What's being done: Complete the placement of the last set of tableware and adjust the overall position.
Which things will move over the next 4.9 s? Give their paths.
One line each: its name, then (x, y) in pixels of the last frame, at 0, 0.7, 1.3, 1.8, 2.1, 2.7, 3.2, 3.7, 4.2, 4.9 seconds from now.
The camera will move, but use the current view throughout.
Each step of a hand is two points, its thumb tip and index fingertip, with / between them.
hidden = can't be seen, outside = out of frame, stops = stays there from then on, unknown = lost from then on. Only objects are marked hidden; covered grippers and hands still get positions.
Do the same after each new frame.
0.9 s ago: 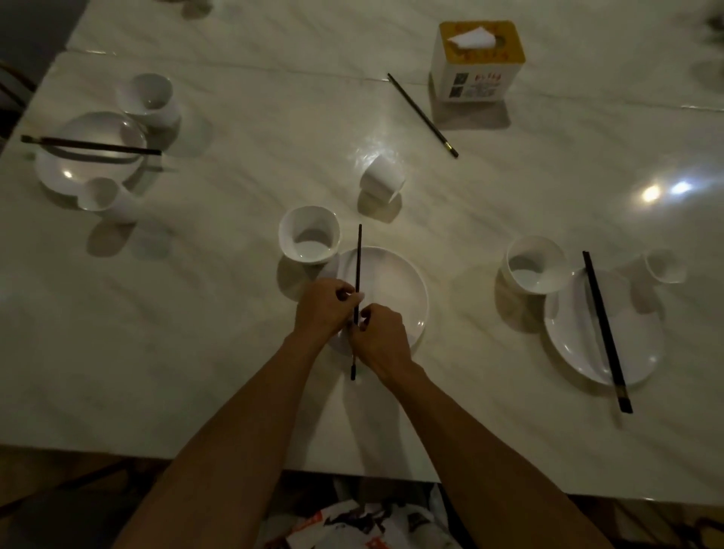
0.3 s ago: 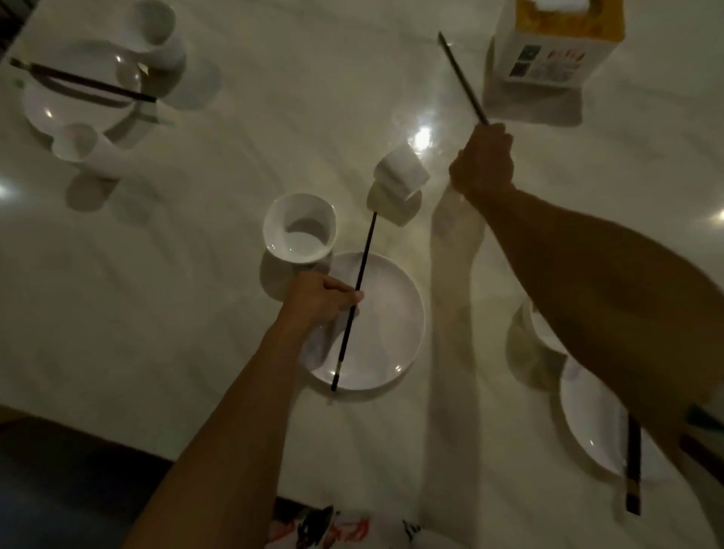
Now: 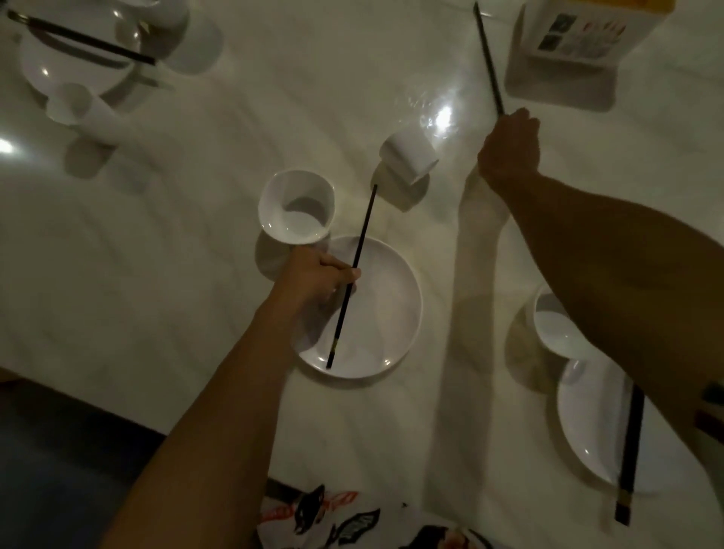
black chopstick with gold band: (352, 277) (330, 307) (332, 310) (332, 310) (331, 311) (332, 309) (332, 309) (332, 309) (332, 309) (340, 314)
black chopstick with gold band: (493, 77) (381, 260) (324, 329) (331, 318) (333, 317) (338, 310) (338, 310) (338, 310) (338, 310) (346, 316)
small white cup: (408, 155) (408, 155) (408, 155) (408, 155) (408, 155) (403, 145) (431, 207) (426, 245) stops
left hand: (356, 277)/(352, 276) (339, 300)/(332, 301) (339, 302)/(337, 300) (338, 303)/(337, 298) (339, 299)/(336, 299) (326, 246)/(274, 169) (331, 238)/(291, 166) (321, 253)/(283, 175) (313, 412)/(344, 334) (322, 405)/(350, 339)
right hand: (499, 139)/(512, 125) (375, 304)/(370, 302) (322, 371)/(326, 358) (328, 350)/(341, 322) (333, 336)/(356, 316) (393, 179)/(424, 117) (407, 218)/(456, 203) (380, 250)/(470, 239) (386, 323)/(424, 311) (386, 334)/(422, 314)

